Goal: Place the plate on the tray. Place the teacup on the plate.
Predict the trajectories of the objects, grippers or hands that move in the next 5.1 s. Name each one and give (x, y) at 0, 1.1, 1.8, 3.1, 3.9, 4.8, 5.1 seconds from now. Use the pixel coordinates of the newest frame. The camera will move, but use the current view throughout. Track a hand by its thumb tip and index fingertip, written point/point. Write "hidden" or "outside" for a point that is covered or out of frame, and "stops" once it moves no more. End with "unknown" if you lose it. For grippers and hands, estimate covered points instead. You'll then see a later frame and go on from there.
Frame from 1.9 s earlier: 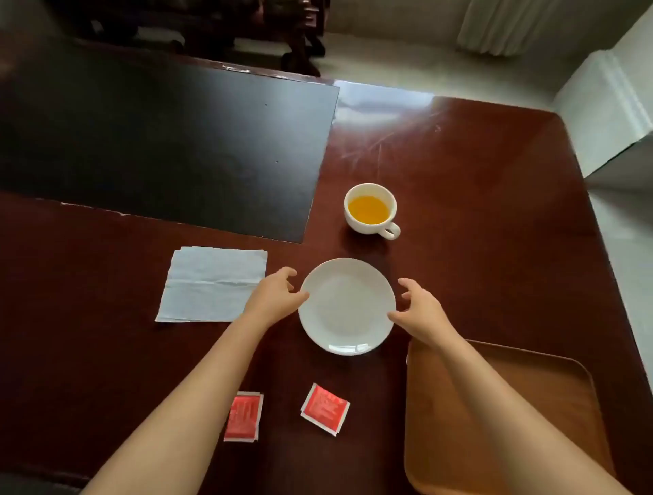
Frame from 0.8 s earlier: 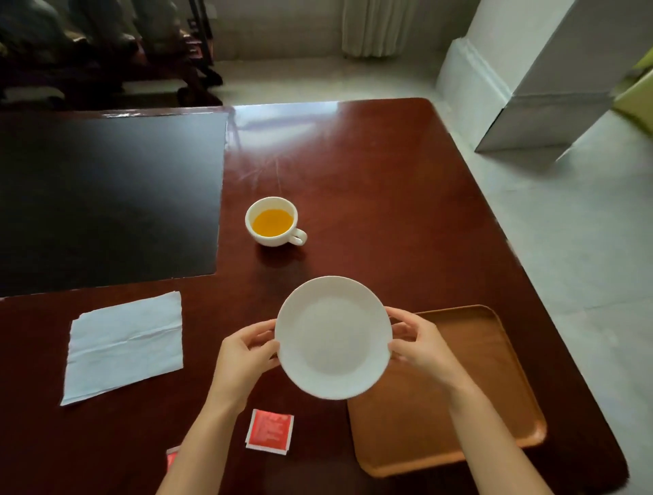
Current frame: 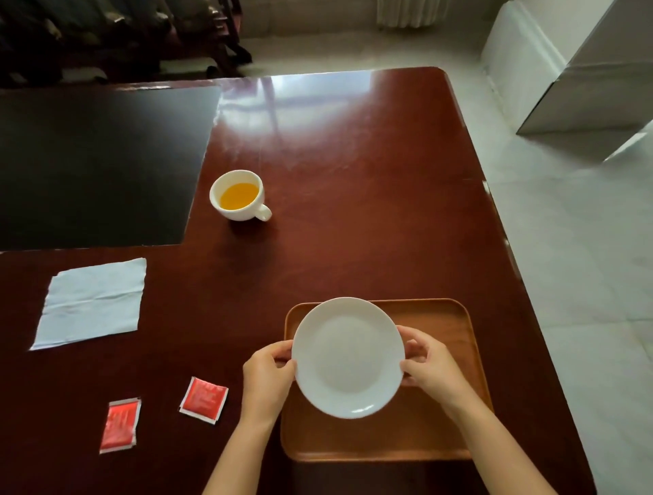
white teacup with tea: (239, 196) (239, 196) (239, 196) (260, 220) (341, 338) (346, 358) (345, 359)
left hand: (307, 352)/(302, 337) (270, 327)/(268, 325) (233, 222)/(210, 161) (255, 250)/(241, 197) (335, 376)/(318, 302) (343, 394)/(324, 324) (336, 394)/(324, 326)
right hand: (387, 360)/(386, 325) (362, 310)/(356, 301) (254, 223)/(267, 174) (298, 224)/(280, 193) (378, 346)/(367, 304) (380, 361)/(370, 325) (380, 362)/(369, 328)

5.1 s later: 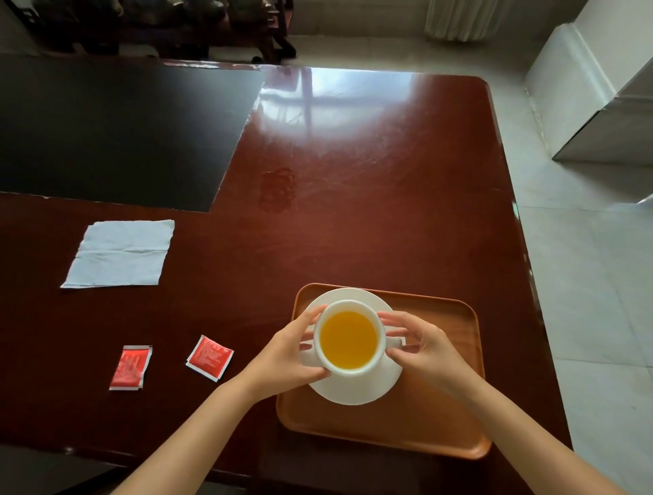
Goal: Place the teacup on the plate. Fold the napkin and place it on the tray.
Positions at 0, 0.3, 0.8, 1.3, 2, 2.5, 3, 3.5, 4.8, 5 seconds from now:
white paper napkin: (120, 254) (120, 254) (120, 254) (120, 254) (120, 254) (120, 254) (120, 254) (121, 252) (141, 253) (141, 253)
left hand: (336, 369)/(333, 303) (334, 365)/(338, 304) (336, 370)/(329, 308) (311, 315)/(303, 306) (108, 309)/(101, 285) (15, 343)/(6, 313) (55, 279)/(48, 262) (90, 276)/(71, 269) (131, 255)/(140, 226) (133, 275)/(144, 233)
right hand: (383, 346)/(376, 311) (385, 345)/(376, 314) (389, 343)/(376, 314) (359, 307)/(355, 292) (150, 288)/(152, 274) (56, 304)/(60, 288) (114, 253)/(119, 224) (138, 262)/(150, 237) stops

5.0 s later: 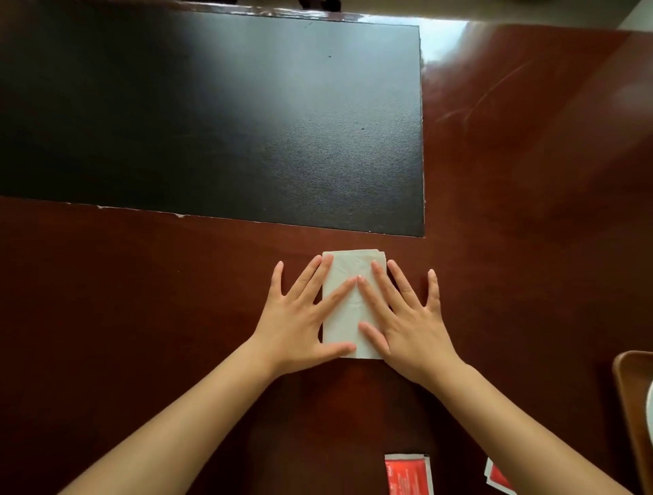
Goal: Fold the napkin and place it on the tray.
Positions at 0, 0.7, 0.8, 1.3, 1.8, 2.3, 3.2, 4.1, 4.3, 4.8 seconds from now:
white paper napkin: (353, 303) (355, 295) (354, 292) (357, 277) (353, 275) (356, 275) (355, 278) (463, 304) (587, 353) outside
left hand: (355, 339)/(351, 273) (334, 355)/(333, 315) (333, 337)/(332, 309) (323, 297)/(325, 289) (326, 292)/(318, 260) (351, 284)/(348, 244) (331, 270)/(317, 254) (429, 288)/(437, 283) (559, 345)/(568, 344) outside
right hand: (361, 319)/(363, 274) (378, 321)/(375, 320) (380, 315)/(377, 314) (381, 308)/(379, 290) (377, 288)/(380, 259) (359, 286)/(362, 250) (370, 294)/(378, 255) (510, 315)/(516, 294) outside outside

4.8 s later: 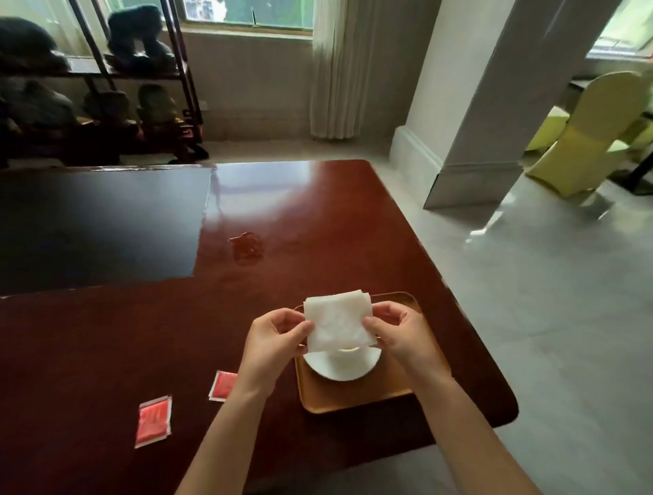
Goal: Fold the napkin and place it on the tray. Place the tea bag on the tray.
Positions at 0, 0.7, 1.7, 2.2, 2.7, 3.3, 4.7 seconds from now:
white paper napkin: (339, 320) (410, 317) (401, 323) stops
left hand: (311, 323)/(311, 327) (393, 315)/(386, 301) (439, 373)/(418, 343) (429, 348)/(413, 320) (375, 330)/(367, 328) (209, 427)/(201, 419) (156, 444)/(159, 423)
right hand: (361, 319)/(361, 312) (424, 314)/(423, 310) (421, 332)/(413, 316) (420, 330)/(414, 318) (386, 322)/(388, 317) (252, 397)/(244, 388) (252, 406)/(230, 396)

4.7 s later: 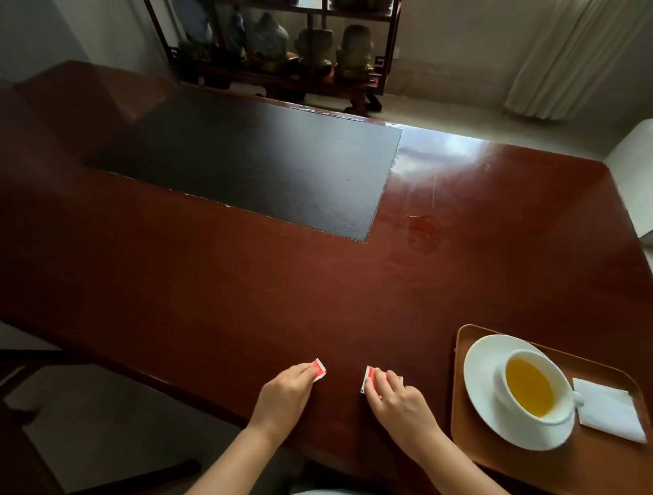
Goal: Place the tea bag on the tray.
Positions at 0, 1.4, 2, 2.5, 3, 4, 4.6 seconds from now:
red tea bag packet: (315, 371) (382, 361) (596, 464) (619, 480) (608, 480) (621, 475) (616, 479)
red tea bag packet: (375, 381) (386, 360) (627, 474) outside (647, 490) outside outside
left hand: (310, 392)/(317, 376) (378, 358)/(382, 352) (598, 457)/(606, 455) (627, 472)/(640, 482) outside/(618, 469) outside/(640, 482) (461, 372)/(454, 366)
right hand: (395, 405)/(378, 384) (393, 349)/(394, 347) (618, 461)/(621, 457) (625, 470)/(634, 472) outside/(616, 460) (643, 491)/(639, 462) (575, 404)/(572, 391)

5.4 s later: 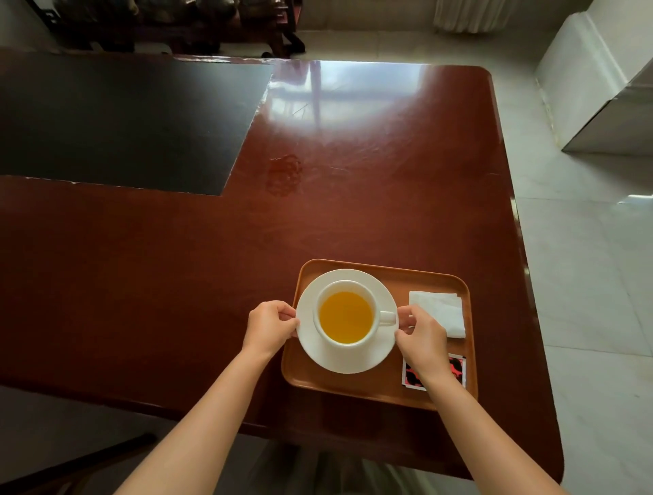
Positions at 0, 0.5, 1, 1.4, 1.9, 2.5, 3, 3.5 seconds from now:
left hand: (297, 320)/(300, 318) (293, 328)/(298, 326) (294, 327)/(298, 325) (279, 328)/(277, 314) (439, 430)/(427, 383) (433, 431)/(419, 380) (435, 421)/(426, 369) (432, 415)/(423, 363)
right hand: (388, 324)/(392, 313) (384, 333)/(385, 305) (383, 336)/(381, 316) (441, 332)/(434, 306) (447, 347)/(433, 317) (446, 374)/(446, 344) (447, 393)/(448, 359) (448, 392)/(448, 359)

